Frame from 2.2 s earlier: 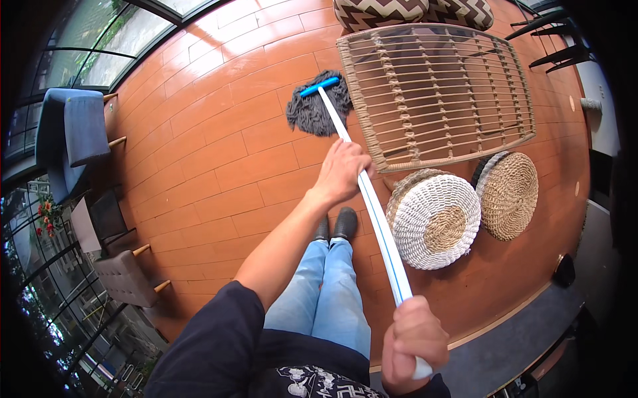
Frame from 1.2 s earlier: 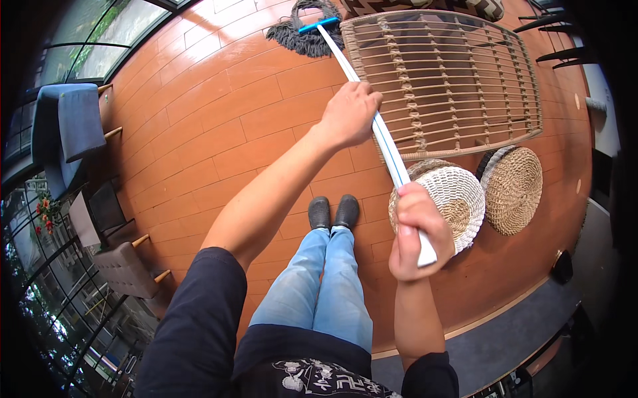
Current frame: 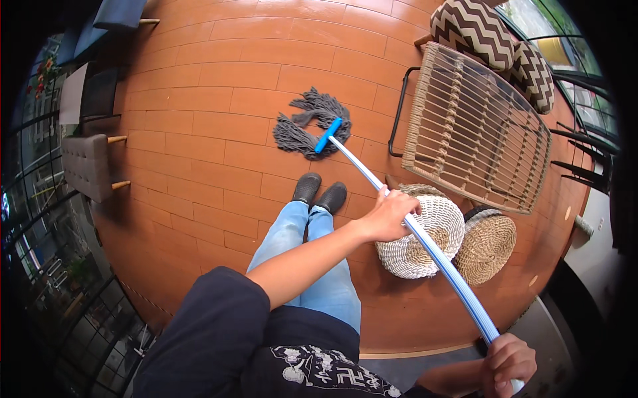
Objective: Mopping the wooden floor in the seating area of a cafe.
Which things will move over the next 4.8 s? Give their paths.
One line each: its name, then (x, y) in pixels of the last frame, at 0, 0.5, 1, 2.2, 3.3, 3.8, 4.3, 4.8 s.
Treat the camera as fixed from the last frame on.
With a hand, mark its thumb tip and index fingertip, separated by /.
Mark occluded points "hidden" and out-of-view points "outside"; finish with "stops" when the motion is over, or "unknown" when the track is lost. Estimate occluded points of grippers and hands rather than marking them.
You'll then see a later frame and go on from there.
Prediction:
gray string mop with blue clamp and long handle: (376, 182) (322, 208) (230, 249) (313, 276) (350, 311) (322, 321) (322, 334) (293, 343)
left hand: (413, 227)/(414, 214) (376, 223)/(374, 218) (272, 225)/(272, 225) (358, 258)/(348, 257) (392, 298)/(384, 300) (362, 292)/(355, 296) (362, 309)/(357, 313) (324, 314)/(322, 319)
right hand: (499, 386)/(498, 379) (507, 356)/(509, 351) (330, 351)/(327, 350) (384, 388)/(386, 384) outside/(439, 397) (417, 386)/(416, 384) outside/(410, 395) outside/(364, 394)

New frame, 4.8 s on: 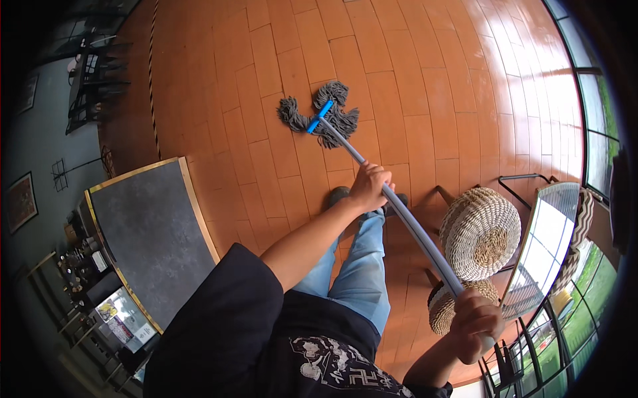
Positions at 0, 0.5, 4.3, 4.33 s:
gray string mop with blue clamp and long handle: (358, 157) (245, 156) (275, 240) (278, 239)
left hand: (390, 185)/(381, 186) (281, 166)/(274, 169) (315, 247)/(310, 248) (319, 250)/(313, 251)
right hand: (468, 333)/(467, 328) (306, 249)/(306, 249) (358, 362)/(363, 341) (359, 359)/(367, 341)

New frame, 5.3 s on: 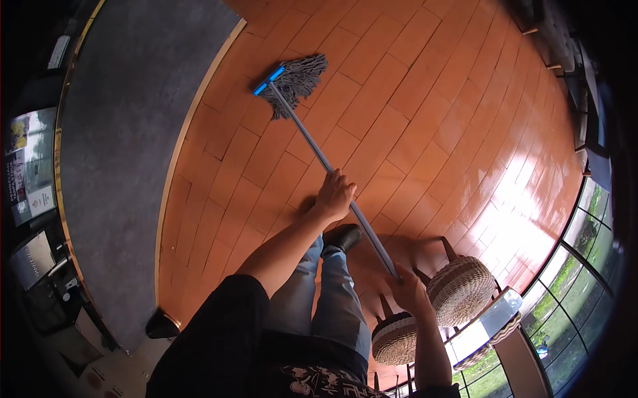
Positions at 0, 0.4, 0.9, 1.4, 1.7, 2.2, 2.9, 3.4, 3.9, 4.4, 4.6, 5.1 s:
gray string mop with blue clamp and long handle: (321, 158) (268, 111) (276, 101) (241, 173) (264, 137) (292, 158) (240, 170) (289, 220) (252, 193) (312, 223) (272, 177) (346, 264)
left hand: (345, 198)/(349, 191) (290, 138)/(288, 127) (292, 133)/(291, 128) (266, 196)/(265, 193) (294, 160)/(293, 158) (319, 195)/(320, 189) (265, 191)/(266, 189) (333, 256)/(332, 254) (281, 213)/(281, 214) (345, 267)/(348, 264) (295, 199)/(295, 198) (376, 324)/(376, 322)
right hand: (388, 276)/(390, 264) (316, 196)/(321, 190) (311, 199)/(318, 188) (305, 251)/(309, 235) (339, 209)/(341, 197) (353, 269)/(358, 258) (301, 252)/(304, 239) (378, 327)/(380, 315) (323, 278)/(329, 266) (382, 343)/(387, 331) (331, 278)/(337, 267) (398, 393)/(401, 381)

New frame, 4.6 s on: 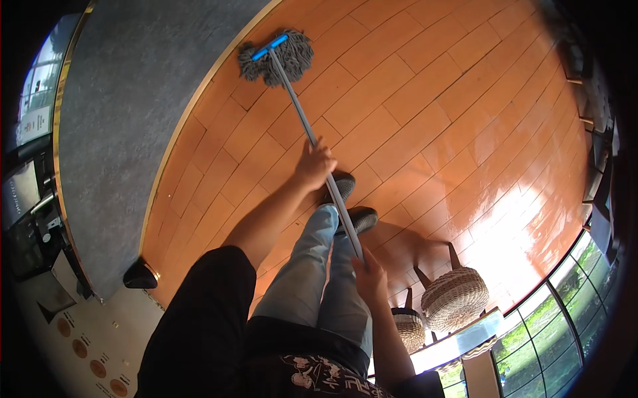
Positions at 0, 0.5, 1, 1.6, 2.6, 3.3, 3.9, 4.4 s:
gray string mop with blue clamp and long handle: (312, 139) (362, 249) (338, 154) (350, 214) (382, 201) (353, 281) (393, 251) (376, 280)
left hand: (328, 169)/(327, 169) (381, 317)/(380, 315) (343, 192)/(343, 189) (355, 279)/(352, 281) (361, 246)/(362, 247) (320, 326)/(318, 326) (356, 280)/(353, 279) (341, 309)/(341, 309)
right hand: (356, 263)/(362, 251) (388, 390)/(394, 379) (354, 295)/(360, 287) (351, 371)/(356, 366) (327, 346)/(323, 352) outside (317, 360)/(308, 360) (295, 378)/(287, 377)

